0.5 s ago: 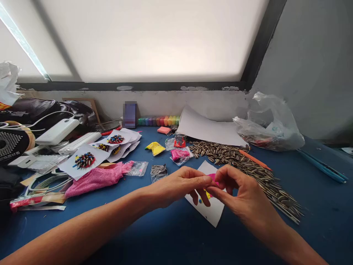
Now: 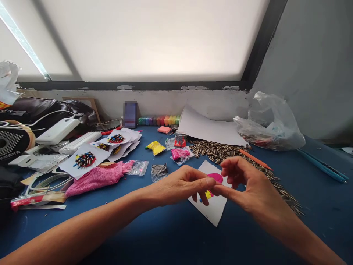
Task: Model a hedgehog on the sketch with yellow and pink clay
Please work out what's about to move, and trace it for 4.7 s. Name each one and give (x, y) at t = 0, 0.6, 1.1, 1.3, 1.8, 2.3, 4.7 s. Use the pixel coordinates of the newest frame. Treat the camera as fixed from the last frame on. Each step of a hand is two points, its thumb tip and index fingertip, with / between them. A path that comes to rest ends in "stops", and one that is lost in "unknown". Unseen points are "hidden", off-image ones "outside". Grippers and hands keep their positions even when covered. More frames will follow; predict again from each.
small black clay piece: hidden hidden hidden hidden (220, 188) (215, 193) (216, 198)
left hand: (217, 181)/(221, 201) (220, 189)/(214, 197) (215, 177)/(213, 194) (219, 181)/(215, 198) (198, 183)/(203, 172) (193, 195)/(203, 181) (193, 178)/(200, 174)
right hand: (211, 181)/(219, 169) (207, 186)/(212, 174) (220, 175)/(217, 176) (210, 186)/(206, 184) (220, 190)/(218, 193) (216, 192)/(216, 198) unknown

